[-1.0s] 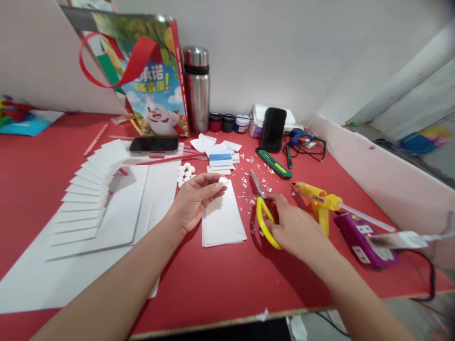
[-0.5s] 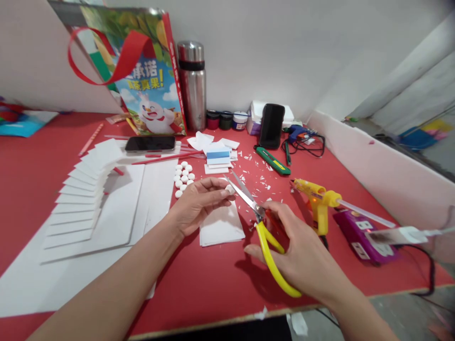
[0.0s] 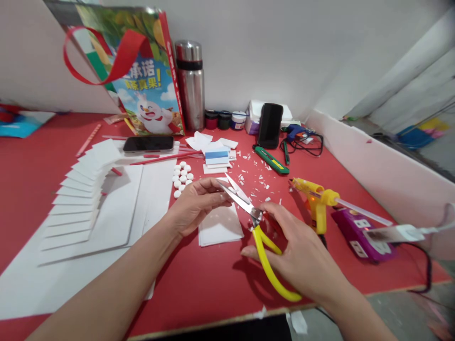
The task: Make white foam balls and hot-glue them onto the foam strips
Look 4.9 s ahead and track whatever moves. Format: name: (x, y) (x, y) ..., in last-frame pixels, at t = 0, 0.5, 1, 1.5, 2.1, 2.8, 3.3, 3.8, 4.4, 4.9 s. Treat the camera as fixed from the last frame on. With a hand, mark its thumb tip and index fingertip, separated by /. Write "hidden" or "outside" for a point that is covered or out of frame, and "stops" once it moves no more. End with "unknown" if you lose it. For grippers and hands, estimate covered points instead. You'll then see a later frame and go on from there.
yellow and red handled scissors: (257, 223) (258, 224) (267, 225) (263, 227) (262, 226) (258, 230) (260, 231) (268, 236) (262, 234) (262, 234)
small white foam ball: (229, 192) (230, 195) (230, 194) (228, 191) (225, 187) (227, 194) (228, 196) (232, 198) (231, 201) (231, 203)
left hand: (230, 196)/(227, 189) (231, 197)/(226, 191) (230, 197)/(226, 189) (227, 194)/(227, 182) (224, 191)/(224, 185) (227, 197)/(227, 191) (228, 198)/(227, 194) (232, 201)/(232, 197) (231, 203)/(233, 202) (231, 205)/(231, 205)
right hand: (247, 240)/(259, 210) (250, 238)/(259, 214) (256, 234)/(267, 218) (250, 243)/(264, 214) (247, 244)/(259, 219) (243, 246)/(258, 221) (254, 238)/(261, 222) (256, 244)/(266, 231) (248, 249)/(263, 221) (258, 240)/(264, 223)

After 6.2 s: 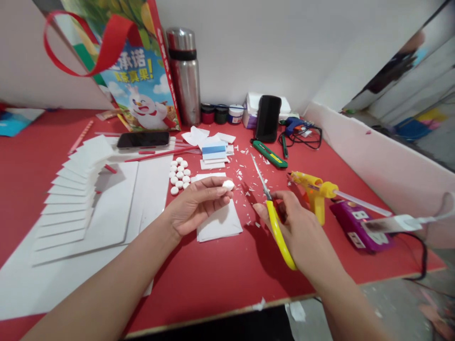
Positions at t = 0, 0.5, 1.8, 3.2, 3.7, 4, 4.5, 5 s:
yellow and red handled scissors: (269, 201) (265, 215) (257, 219) (252, 201) (252, 200) (258, 193) stops
small white foam ball: (228, 186) (227, 186) (230, 194) (182, 202) (186, 199) (183, 191) hidden hidden
left hand: (227, 191)/(227, 182) (226, 190)/(222, 181) (229, 196)/(229, 190) (184, 201)/(189, 199) (186, 200)/(187, 200) (182, 195)/(186, 199) (188, 190)/(188, 188) (208, 178)/(208, 182)
right hand: (264, 209)/(269, 202) (251, 231)/(263, 207) (247, 229)/(253, 209) (247, 171)/(251, 182) (245, 172)/(248, 183) (242, 173)/(245, 184) (246, 172)/(245, 180) (226, 194)/(226, 189)

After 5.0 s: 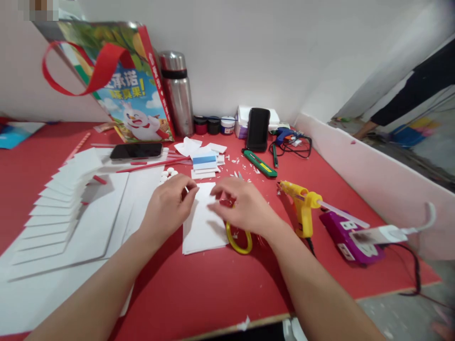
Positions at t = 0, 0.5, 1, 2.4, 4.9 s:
thin white paper sheet: (204, 217) (202, 215) (203, 214) (215, 178) (215, 215)
left hand: (196, 188)/(196, 192) (189, 184)/(189, 187) (193, 185)/(196, 186) (195, 184)/(194, 168) (200, 185)/(198, 191)
right hand: (213, 204)/(213, 199) (211, 223)/(207, 226) (208, 227)/(207, 225) (246, 175)/(240, 145) (291, 264)/(276, 232)

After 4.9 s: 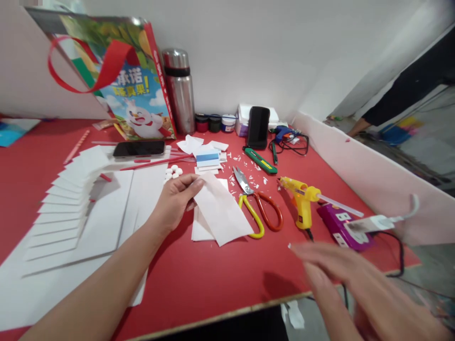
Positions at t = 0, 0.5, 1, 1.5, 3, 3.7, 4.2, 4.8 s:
thin white paper sheet: (221, 209) (219, 202) (218, 203) (221, 202) (224, 203) (224, 203) stops
left hand: (206, 181)/(203, 187) (204, 181)/(203, 185) (200, 182)/(198, 180) (204, 183)/(202, 182) (209, 188)/(205, 190) (198, 191)/(206, 184) (208, 194)/(208, 187) (212, 196)/(210, 191)
right hand: (296, 249)/(283, 221) (208, 182)/(208, 177) (212, 179)/(212, 175) (212, 181)/(211, 171) (221, 179)/(217, 177) (223, 190)/(219, 185) (233, 192)/(224, 189) (212, 198)/(213, 199)

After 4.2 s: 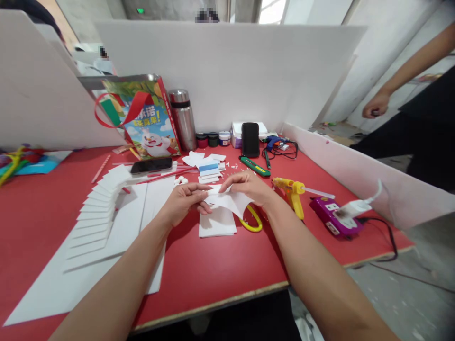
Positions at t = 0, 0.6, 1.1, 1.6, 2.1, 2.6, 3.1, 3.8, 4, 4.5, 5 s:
thin white paper sheet: (228, 201) (228, 203) (222, 192) (224, 184) (226, 211) (237, 208) (238, 209) (239, 212) stops
left hand: (211, 193)/(211, 190) (215, 195)/(213, 194) (207, 191)/(208, 186) (198, 191)/(200, 187) (210, 197)/(211, 192) (212, 200)/(210, 208) (211, 201)/(208, 207) (213, 197)/(211, 207) (213, 200)/(210, 209) (211, 192)/(212, 205) (210, 195)/(208, 203)
right hand: (231, 191)/(224, 189) (214, 197)/(215, 199) (217, 192)/(211, 185) (241, 170)/(233, 174) (206, 200)/(211, 205) (210, 199)/(218, 203) (217, 195)/(223, 199) (215, 196)/(219, 201) (215, 197)/(218, 203) (216, 193)/(222, 199) (215, 196)/(215, 201)

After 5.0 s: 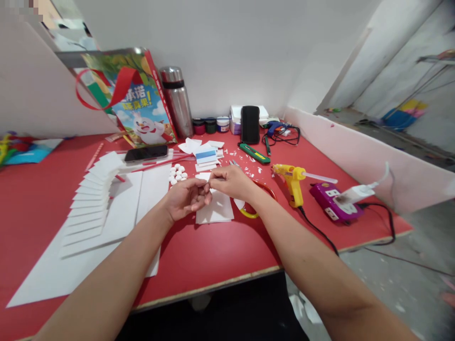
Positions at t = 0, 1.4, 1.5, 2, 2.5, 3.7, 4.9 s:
thin white paper sheet: (234, 199) (234, 200) (233, 200) (225, 202) (233, 201) (227, 193) (222, 199)
left hand: (207, 182)/(205, 190) (206, 184)/(205, 188) (205, 183)/(205, 187) (203, 185)/(202, 187) (207, 184)/(209, 178) (208, 178)/(211, 186) (205, 179)/(205, 177)
right hand: (212, 183)/(212, 189) (213, 178)/(216, 186) (212, 179)/(215, 187) (214, 179)/(217, 190) (211, 176)/(215, 188) (208, 173)/(209, 176) (206, 174)/(210, 178)

